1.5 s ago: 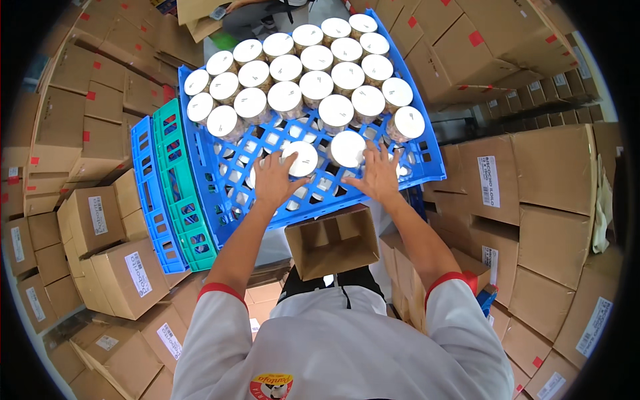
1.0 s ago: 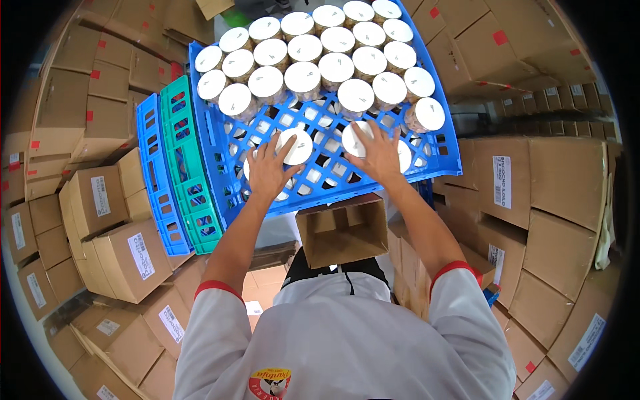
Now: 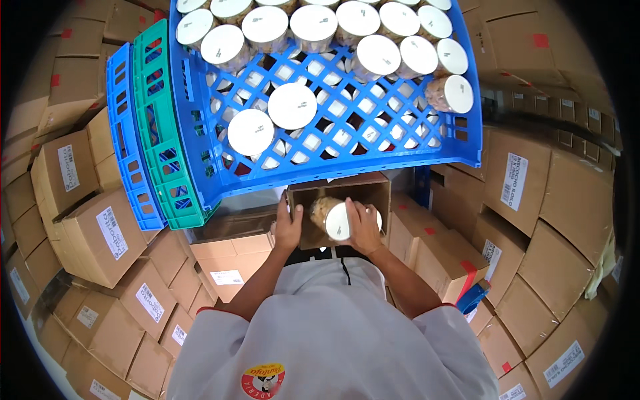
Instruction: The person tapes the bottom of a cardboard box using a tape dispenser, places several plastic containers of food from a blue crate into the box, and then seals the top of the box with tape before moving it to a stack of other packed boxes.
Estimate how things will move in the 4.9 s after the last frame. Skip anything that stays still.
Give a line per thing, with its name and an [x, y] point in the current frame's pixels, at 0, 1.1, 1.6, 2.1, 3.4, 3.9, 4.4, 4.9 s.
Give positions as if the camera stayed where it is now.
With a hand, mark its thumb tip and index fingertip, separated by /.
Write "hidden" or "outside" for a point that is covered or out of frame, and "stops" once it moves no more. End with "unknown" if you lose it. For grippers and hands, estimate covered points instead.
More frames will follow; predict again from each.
white-lidded biscuit jar: [333, 218] [310, 204] [319, 197] stops
white-lidded biscuit jar: [292, 106] [292, 106] [292, 106] [292, 106] [289, 99] [367, 225] [365, 204] [363, 189]
white-lidded biscuit jar: [251, 132] [251, 132] [251, 132] [251, 132] [258, 133] [308, 209] [325, 195] hidden
left hand: [296, 205]/[285, 191] [290, 203]/[289, 202] [288, 200]/[296, 208] [284, 206]/[286, 205] [272, 146]/[242, 105] [270, 207]/[298, 198] [315, 187]/[311, 187] [341, 172]/[330, 170]
right hand: [334, 238]/[350, 197] [307, 183]/[320, 174] [312, 184]/[324, 175] [317, 182]/[328, 174] [282, 136]/[260, 98] [374, 242]/[365, 213] [345, 212]/[341, 202] [356, 225]/[355, 207]

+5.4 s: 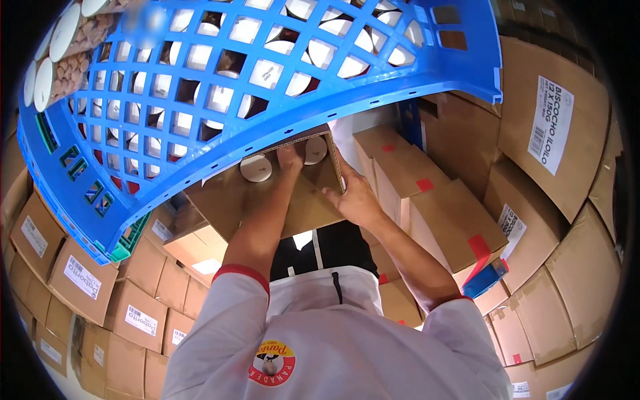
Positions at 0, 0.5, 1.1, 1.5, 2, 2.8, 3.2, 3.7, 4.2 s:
white-lidded biscuit jar: outside outside outside [215, 11] [281, 214] [277, 161] hidden hidden hidden
white-lidded biscuit jar: outside outside outside outside [292, 33] [315, 169] [315, 163] [315, 163] hidden
white-lidded biscuit jar: outside outside outside [442, 31] [428, 60] [428, 60] [428, 60] [394, 62] [318, 182]
white-lidded biscuit jar: hidden hidden hidden outside outside outside outside outside [255, 236]
left hand: [302, 131]/[291, 123] [295, 125]/[298, 118] [325, 88]/[330, 56] [246, 34]/outside [274, 237]/[271, 184] [286, 153]/[285, 139] [288, 153]/[286, 141] [386, 22]/outside [251, 268]/[245, 189]

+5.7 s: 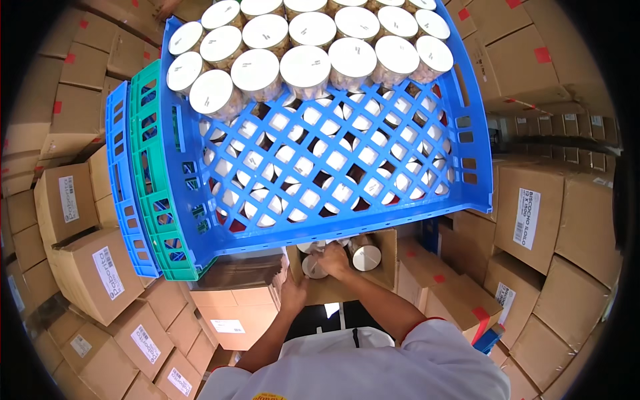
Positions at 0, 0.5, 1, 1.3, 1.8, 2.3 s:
white-lidded biscuit jar: [215, 95] [211, 96] [241, 177] [308, 282] [333, 256] [319, 253]
white-lidded biscuit jar: [257, 74] [257, 74] [289, 161] [328, 183] [373, 250] [364, 245]
white-lidded biscuit jar: [305, 71] [305, 71] [347, 152] [389, 183] stops
left hand: [308, 277]/[297, 269] [231, 127]/[215, 99] [259, 187]/[234, 153] [299, 284]/[281, 242] [343, 272]/[342, 242] [344, 276]/[339, 245]
right hand: [312, 252]/[324, 242] [258, 129]/[255, 90] [302, 186]/[290, 154] [325, 210]/[316, 164] [374, 275]/[364, 247] [355, 274]/[355, 251]

